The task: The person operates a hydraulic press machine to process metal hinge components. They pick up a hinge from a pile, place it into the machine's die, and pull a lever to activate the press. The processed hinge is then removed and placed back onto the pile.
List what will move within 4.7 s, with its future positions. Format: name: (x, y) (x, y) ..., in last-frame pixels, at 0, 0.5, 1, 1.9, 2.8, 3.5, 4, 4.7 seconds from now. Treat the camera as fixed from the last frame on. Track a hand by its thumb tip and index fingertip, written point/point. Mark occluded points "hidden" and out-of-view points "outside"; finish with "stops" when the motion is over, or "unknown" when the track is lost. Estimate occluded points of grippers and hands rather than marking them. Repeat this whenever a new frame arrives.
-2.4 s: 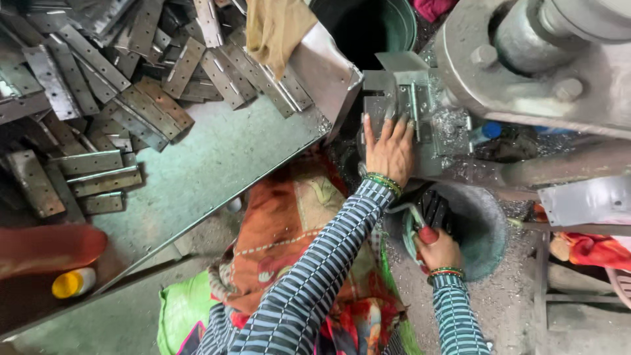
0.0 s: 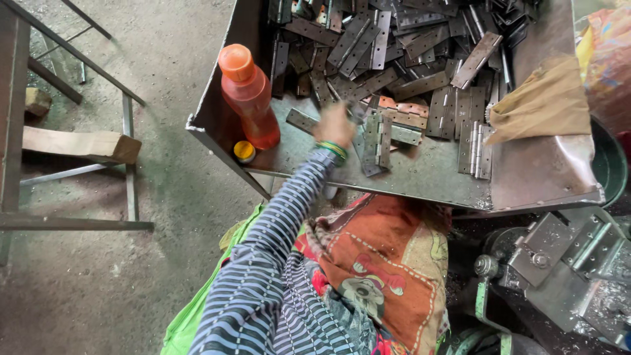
bent metal lever with red handle: (505, 340) (505, 340) (505, 340) outside outside outside outside outside
steel hinge: (378, 141) (378, 141) (389, 137) (568, 296) (563, 294) (571, 291) (578, 276) (585, 263)
left hand: (352, 120)/(343, 97) (275, 75)/(259, 58) (375, 131)/(366, 118) (525, 309)/(556, 311) (536, 328)/(553, 294) (528, 317)/(552, 291) (537, 304)/(556, 280) (551, 279)/(569, 260)

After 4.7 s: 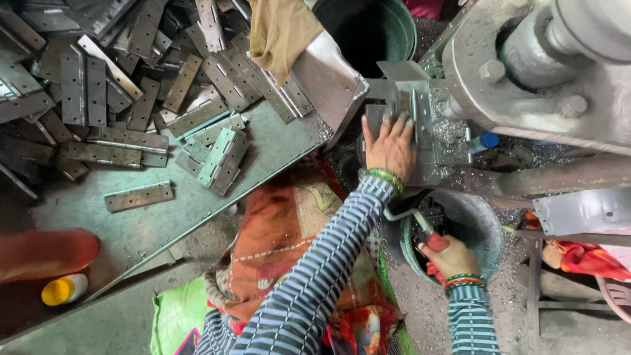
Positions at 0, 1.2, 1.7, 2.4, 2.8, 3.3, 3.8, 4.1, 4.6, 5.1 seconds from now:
steel hinge: hidden (445, 204) (420, 160) (418, 151) (419, 138) (418, 120) (416, 102) (407, 97) stops
steel hinge: (223, 161) (223, 161) (223, 161) (223, 161) (223, 161) (223, 161) (223, 161) (223, 161) (220, 143) (219, 139)
left hand: (407, 142)/(408, 117) (418, 185)/(430, 173) (416, 186)/(417, 159) (407, 191)/(407, 156) (411, 177)/(407, 146) (414, 153)/(409, 126) (402, 134)/(405, 110) (397, 152)/(405, 129) (236, 162)/(228, 141) (224, 145)/(220, 138)
right hand: (421, 247)/(431, 248) (420, 240)/(432, 238) (418, 242)/(433, 247) (414, 243)/(427, 244) (410, 244)/(425, 242) (412, 241)/(427, 238) (416, 244)/(429, 245) (411, 243)/(424, 238) (416, 234)/(429, 239) (415, 235)/(426, 238)

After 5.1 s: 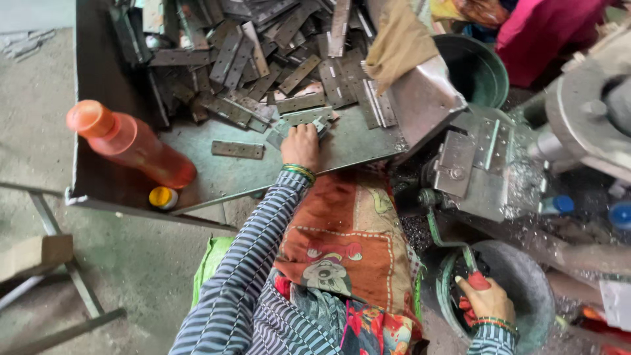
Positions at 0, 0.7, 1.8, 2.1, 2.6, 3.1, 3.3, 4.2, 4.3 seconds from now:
bent metal lever with red handle: (473, 269) (470, 276) (475, 284) (467, 283) (463, 282) (461, 280) (469, 282) stops
steel hinge: (315, 128) (476, 203) (491, 178) (490, 172) (494, 164) (496, 149) (497, 146) hidden hidden
left hand: (313, 136)/(312, 130) (463, 206)/(462, 178) (476, 216)/(481, 181) (473, 210)/(480, 184) (476, 189)/(484, 170) (480, 174)/(485, 153) (486, 173)/(488, 148) (490, 215)/(497, 195) (479, 234)/(491, 208)
right hand: (458, 278)/(468, 287) (457, 283)/(472, 291) (460, 292)/(471, 300) (454, 288)/(468, 294) (451, 284)/(462, 289) (448, 287)/(458, 292) (456, 288)/(471, 292) (456, 284)/(476, 284) (455, 285)/(474, 287)

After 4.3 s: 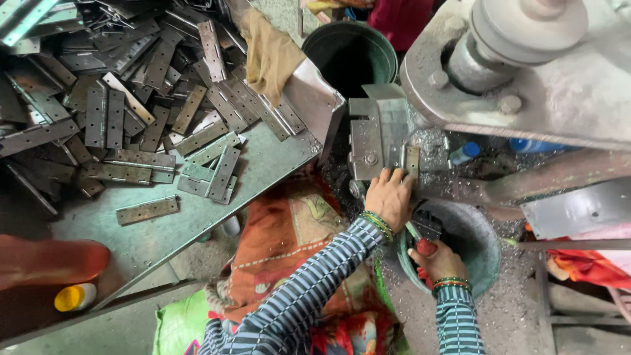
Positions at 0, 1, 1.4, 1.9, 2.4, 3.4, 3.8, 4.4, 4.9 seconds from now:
steel hinge: (408, 163) (397, 151) (396, 148) (398, 136) (393, 113) stops
steel hinge: (224, 173) (224, 173) (224, 173) (224, 173) (224, 173) (226, 159) (232, 168) (398, 175) (398, 164)
left hand: (408, 203)/(410, 176) (399, 184)/(392, 156) (394, 182)/(391, 157) (391, 161)/(394, 141) (386, 153)/(393, 133) (231, 168)/(219, 164) (234, 168)/(229, 159) (392, 183)/(381, 155) (413, 192)/(396, 162)
right hand: (410, 253)/(427, 247) (418, 258)/(431, 264) (413, 257)/(422, 261) (409, 255)/(420, 257) (406, 252)/(416, 250) (412, 246)/(427, 250) (409, 246)/(421, 246) (410, 250)/(425, 247) (418, 253)/(432, 254)

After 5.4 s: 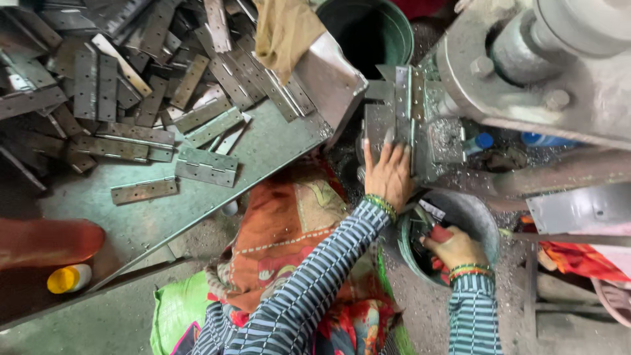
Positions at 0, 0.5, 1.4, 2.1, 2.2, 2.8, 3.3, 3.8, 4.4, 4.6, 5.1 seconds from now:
bent metal lever with red handle: (434, 228) (425, 232) (421, 235) (420, 233) (422, 233) (420, 234) (431, 229) (430, 228) (435, 226) (419, 235) (429, 233)
steel hinge: (411, 146) (413, 138) (413, 123) (414, 120) (413, 121) (412, 105) hidden hidden hidden hidden hidden
steel hinge: hidden hidden hidden hidden hidden hidden (419, 167) (424, 147) (416, 152) (415, 147) (412, 134)
left hand: (411, 180)/(405, 147) (410, 172)/(405, 139) (408, 150)/(410, 128) (402, 149)/(405, 129) (403, 149)/(406, 129) (400, 132)/(405, 110) (408, 198)/(412, 170) (429, 171)/(429, 150) (415, 184)/(407, 151) (419, 184)/(409, 149) (418, 165)/(407, 133)
right hand: (422, 242)/(434, 246) (416, 242)/(428, 241) (415, 240)/(429, 240) (409, 239)/(423, 236) (411, 241)/(424, 240) (410, 243)/(420, 246) (421, 240)/(434, 244) (418, 239)/(436, 239) (424, 240)/(444, 240) (411, 238)/(426, 236) (417, 241)/(432, 243)

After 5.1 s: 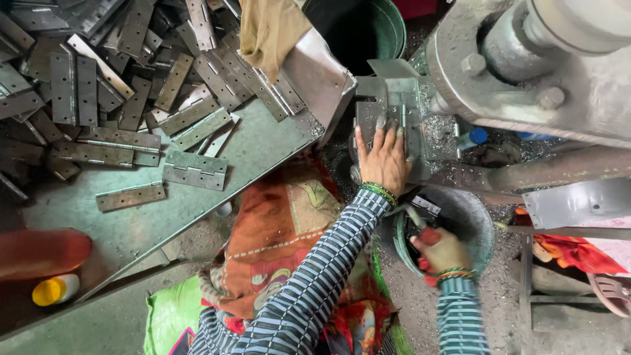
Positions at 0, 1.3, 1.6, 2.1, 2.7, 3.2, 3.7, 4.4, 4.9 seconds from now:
bent metal lever with red handle: (424, 229) (414, 228) (425, 223) (416, 227) (412, 226) (419, 211) (422, 215) (415, 220) (419, 225)
steel hinge: (404, 130) (403, 100) stops
steel hinge: (194, 170) (194, 170) (194, 170) (194, 170) (194, 170) (194, 165) (216, 165) (257, 162) (404, 156)
left hand: (411, 162)/(400, 129) (392, 131)/(397, 108) (393, 154)/(400, 128) (396, 150)/(402, 123) (389, 147)/(394, 124) (209, 160)/(182, 142) (208, 138)/(196, 119) (257, 170)/(274, 142) (402, 199)/(409, 169)

